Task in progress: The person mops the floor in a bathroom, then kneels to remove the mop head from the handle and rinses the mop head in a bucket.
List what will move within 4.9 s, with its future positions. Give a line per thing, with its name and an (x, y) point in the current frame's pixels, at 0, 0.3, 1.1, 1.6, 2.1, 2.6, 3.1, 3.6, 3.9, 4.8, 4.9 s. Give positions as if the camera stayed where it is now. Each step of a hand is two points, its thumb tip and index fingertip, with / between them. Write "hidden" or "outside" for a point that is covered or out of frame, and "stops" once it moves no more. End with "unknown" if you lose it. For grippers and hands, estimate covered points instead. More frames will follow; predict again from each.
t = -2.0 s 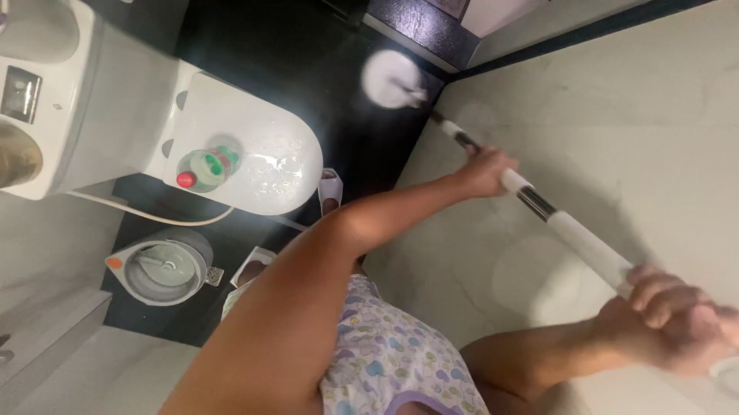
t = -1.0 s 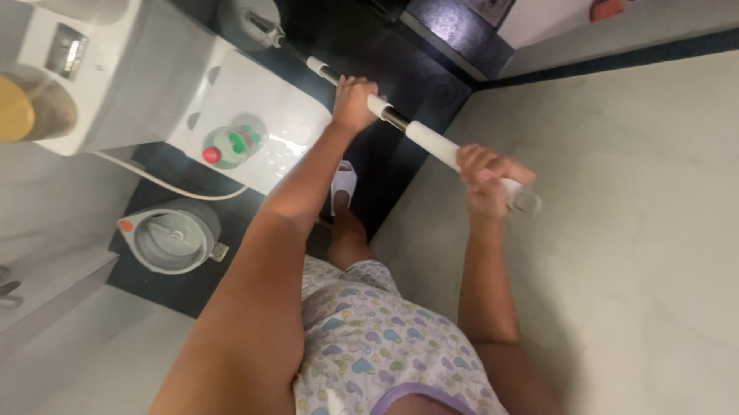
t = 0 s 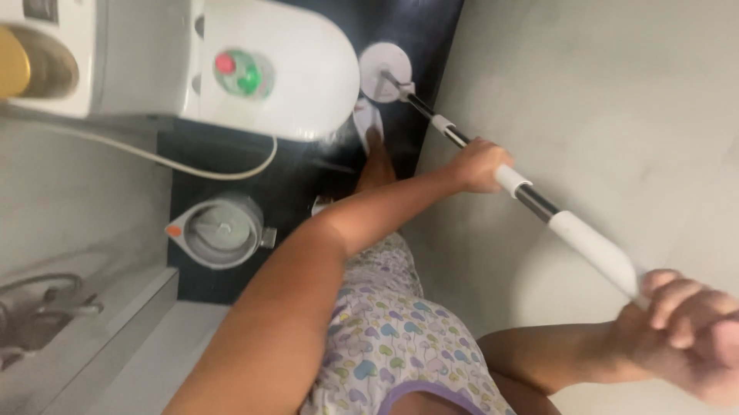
spin mop with round white head: (510, 180) (454, 230) (459, 289) (505, 264) (479, 257) (501, 331) (502, 319) (465, 356) (461, 355) (449, 289) (445, 321)
left hand: (495, 180)/(500, 176) (452, 219)/(457, 210) (477, 273)/(472, 276) (518, 247)/(520, 246) (493, 238)/(489, 239) (523, 318)/(514, 314) (522, 290)/(501, 289) (473, 331)/(469, 332) (473, 332)/(466, 331) (458, 276)/(454, 272) (455, 313)/(456, 310)
right hand: (738, 336)/(697, 335) outside outside (631, 404)/(620, 400) (531, 379)/(525, 392) outside outside outside outside outside outside

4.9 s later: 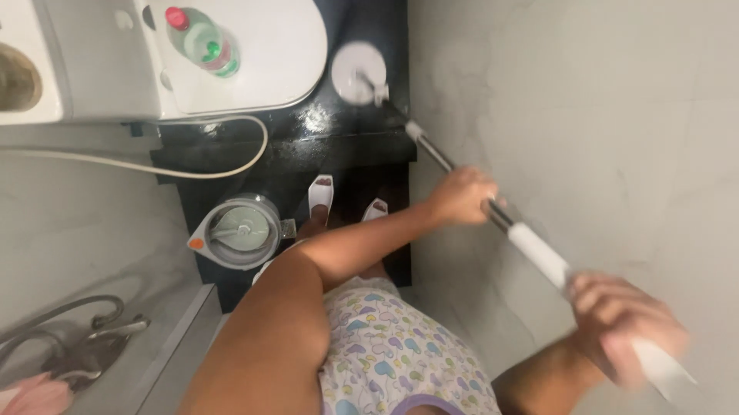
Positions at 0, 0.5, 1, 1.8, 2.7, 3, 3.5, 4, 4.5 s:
spin mop with round white head: (485, 203) (483, 213) (452, 204) (495, 190) (539, 233) (525, 261) (388, 283) (227, 301) (324, 245)
left hand: (494, 206)/(494, 203) (479, 222)/(480, 210) (443, 200)/(447, 191) (494, 182)/(495, 180) (548, 216)/(550, 213) (526, 241)/(528, 236) (390, 255)/(391, 244) (253, 222)/(241, 232) (308, 193)/(312, 193)
right hand: (611, 339)/(619, 346) (653, 359)/(642, 356) (621, 332)/(634, 331) (689, 284)/(697, 295) (685, 389)/(686, 384) (660, 401)/(664, 395) outside outside (408, 382)/(457, 376)

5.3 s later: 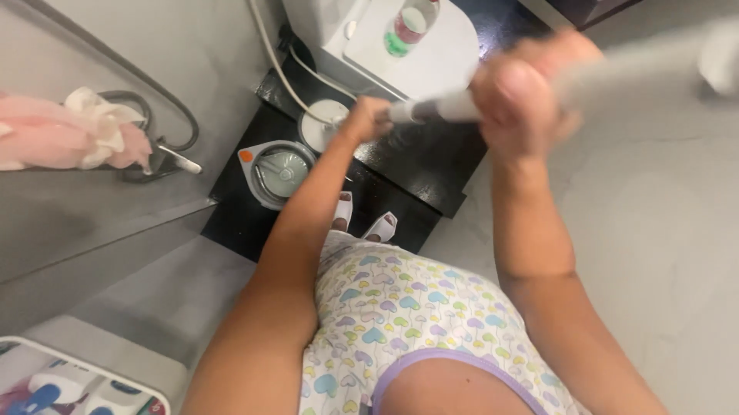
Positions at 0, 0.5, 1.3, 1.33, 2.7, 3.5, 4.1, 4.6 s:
spin mop with round white head: (404, 112) (284, 28) (376, 95) (371, 92) (392, 109) (272, 221) (244, 266) (299, 211)
left hand: (391, 124)/(393, 117) (308, 47)/(303, 54) (379, 101)/(371, 102) (375, 96)/(368, 98) (388, 117)/(387, 122) (275, 224)/(278, 224) (270, 237)/(245, 241) (299, 203)/(298, 200)
right hand: (519, 72)/(544, 83) outside (370, 57)/(384, 71) (364, 47)/(377, 60) (388, 79)/(415, 82) (245, 247)/(252, 229) (203, 240)/(213, 220) (263, 141)/(269, 139)

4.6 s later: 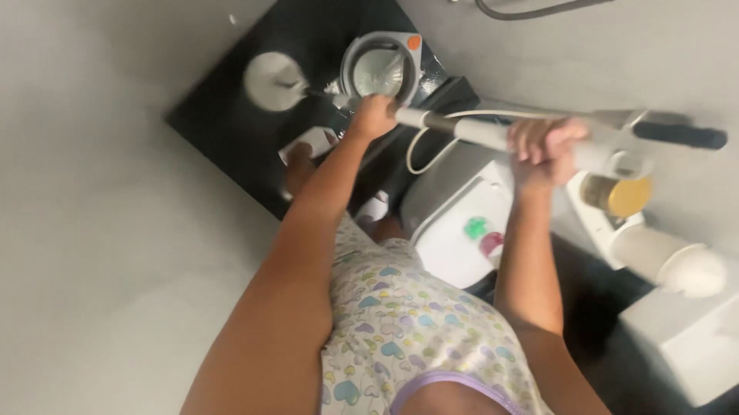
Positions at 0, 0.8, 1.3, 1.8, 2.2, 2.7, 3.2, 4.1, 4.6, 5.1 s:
spin mop with round white head: (411, 116) (301, 162) (370, 114) (299, 135) (303, 111) (367, 106) (260, 137) (336, 243) (300, 206) (348, 273)
left hand: (394, 107)/(396, 106) (293, 136)/(288, 150) (363, 97)/(359, 92) (295, 123)/(297, 121) (297, 99)/(296, 102) (365, 91)/(362, 90) (267, 123)/(268, 122) (336, 213)/(333, 210) (296, 173)/(296, 171) (346, 236)/(345, 240)
right hand: (560, 136)/(555, 142) (348, 162)/(361, 167) (442, 134)/(453, 141) (354, 139)/(364, 150) (360, 94)/(377, 107) (441, 119)/(451, 129) (289, 141)/(312, 148) (370, 273)/(380, 264) (336, 242)/(351, 241) (388, 320)/(404, 320)

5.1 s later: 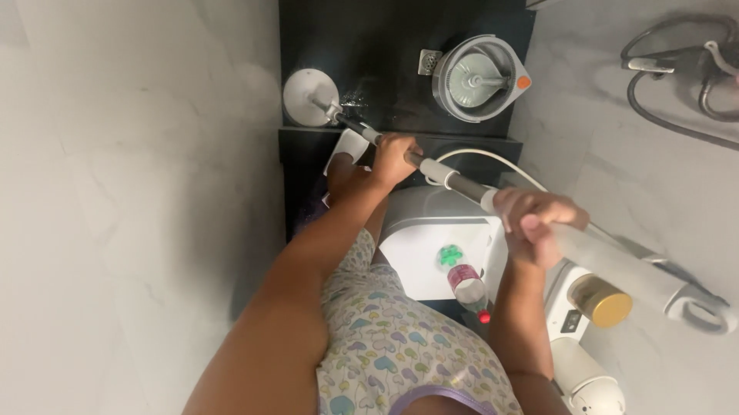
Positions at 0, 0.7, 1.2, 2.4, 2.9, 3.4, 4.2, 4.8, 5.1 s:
spin mop with round white head: (436, 172) (528, 168) (489, 167) (523, 131) (534, 131) (538, 147) (604, 71) (655, 28) (624, 68)
left hand: (421, 152)/(417, 154) (504, 153)/(502, 146) (461, 152)/(452, 149) (495, 109)/(494, 107) (535, 114)/(510, 116) (508, 137)/(515, 132) (554, 83)/(566, 77) (621, 44)/(610, 43) (588, 82)/(579, 77)
right hand: (530, 220)/(538, 235) (649, 231)/(651, 233) (622, 203)/(618, 218) (636, 195)/(626, 202) (614, 193)/(600, 212) (665, 198)/(650, 214) outside outside/(738, 76) outside/(715, 126)

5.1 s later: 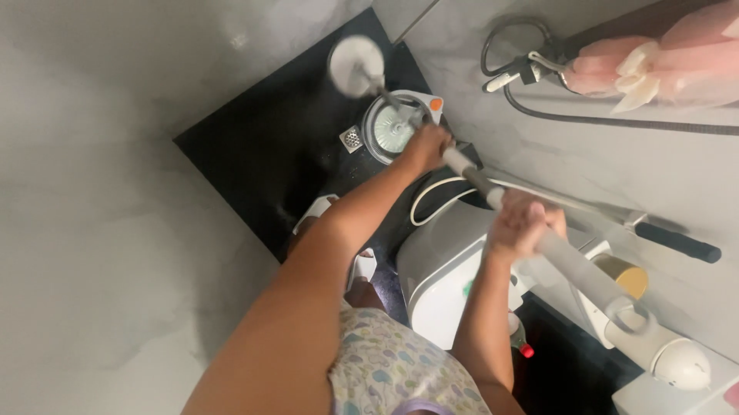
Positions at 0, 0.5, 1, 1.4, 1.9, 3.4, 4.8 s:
spin mop with round white head: (457, 161) (451, 130) (444, 172) (458, 158) (448, 153) (455, 195) (469, 188)
left hand: (453, 148)/(444, 148) (437, 125)/(440, 120) (430, 166)/(425, 162) (434, 155)/(435, 147) (439, 134)/(436, 133) (426, 183)/(425, 182) (379, 163)/(393, 140)
right hand: (539, 209)/(531, 225) (537, 161)/(542, 170) (528, 218)/(527, 235) (570, 187)/(572, 193) (515, 201)/(516, 218) (561, 217)/(565, 234) (461, 153)/(457, 163)

